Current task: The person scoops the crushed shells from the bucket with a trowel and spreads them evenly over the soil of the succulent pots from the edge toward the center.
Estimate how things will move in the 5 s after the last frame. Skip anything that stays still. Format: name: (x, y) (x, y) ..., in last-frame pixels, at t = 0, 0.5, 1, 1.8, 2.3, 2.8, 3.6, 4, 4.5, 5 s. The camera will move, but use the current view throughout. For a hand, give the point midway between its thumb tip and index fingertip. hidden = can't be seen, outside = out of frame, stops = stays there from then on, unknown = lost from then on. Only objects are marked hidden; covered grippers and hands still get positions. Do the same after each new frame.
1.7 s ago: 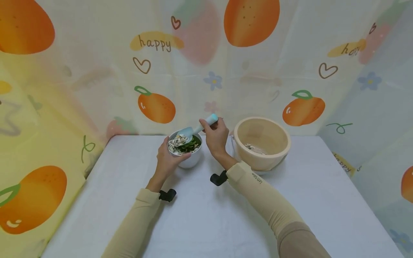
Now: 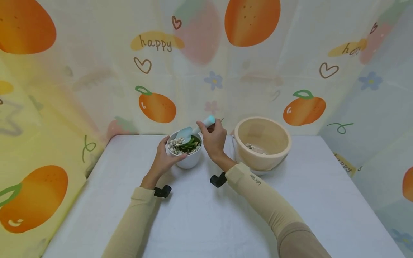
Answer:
light blue trowel: (195, 130) (195, 132) (195, 130) (195, 130) (194, 132) (193, 133) (193, 131) (192, 132) (200, 127) (206, 126)
right hand: (197, 123) (198, 124) (196, 123) (196, 124) (197, 125) (195, 126) (193, 127) (192, 127) (203, 120) (212, 118)

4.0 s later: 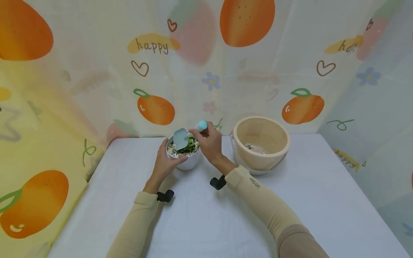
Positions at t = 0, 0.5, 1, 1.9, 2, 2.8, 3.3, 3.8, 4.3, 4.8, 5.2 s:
light blue trowel: (190, 133) (198, 128) (204, 127) (211, 126) (212, 125) (223, 118) (231, 116) (245, 114) (258, 112) (269, 116) (271, 119)
left hand: (174, 146) (174, 147) (174, 147) (173, 147) (173, 147) (174, 142) (181, 134) (191, 131) (205, 130) (216, 133) (222, 135)
right hand: (190, 129) (201, 121) (210, 118) (218, 115) (219, 115) (233, 107) (243, 105) (258, 103) (271, 102) (280, 105) (281, 108)

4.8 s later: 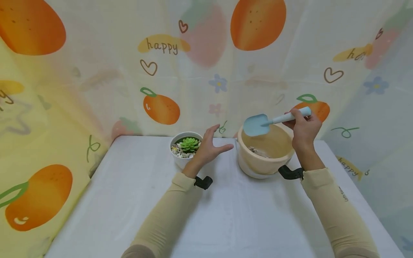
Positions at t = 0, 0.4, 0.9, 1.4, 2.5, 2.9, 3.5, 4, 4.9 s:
light blue trowel: (276, 120) (278, 124) (276, 131) (273, 136) (259, 142) (261, 143) (262, 143) (262, 141) (266, 139)
left hand: (222, 135) (227, 138) (235, 142) (240, 143) stops
right hand: (288, 109) (288, 113) (281, 119) (272, 127) (253, 131) (258, 133) (258, 134) (259, 132) (267, 127)

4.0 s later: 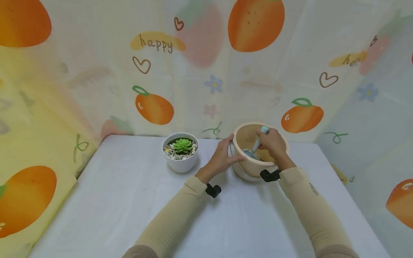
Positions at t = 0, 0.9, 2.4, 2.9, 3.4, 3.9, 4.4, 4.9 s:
light blue trowel: (257, 144) (261, 141) (272, 137) (273, 136) (273, 137) (273, 137) (273, 135) (270, 132)
right hand: (254, 134) (262, 129) (286, 124) (289, 123) (289, 124) (290, 124) (291, 122) (288, 119)

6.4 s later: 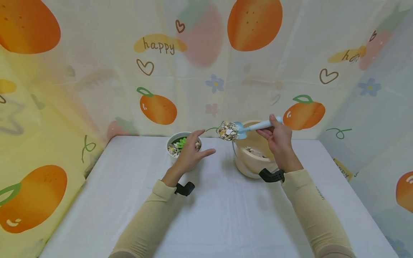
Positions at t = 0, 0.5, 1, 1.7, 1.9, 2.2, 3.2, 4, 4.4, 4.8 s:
light blue trowel: (249, 128) (240, 128) (233, 129) (222, 129) (220, 130) (215, 131) (202, 133) (201, 134) stops
left hand: (206, 140) (196, 136) (189, 137) (179, 139) (178, 139) (175, 141) (171, 146) stops
right hand: (266, 116) (256, 117) (248, 118) (237, 118) (234, 118) (229, 119) (215, 122) (212, 123) (210, 124) (208, 124)

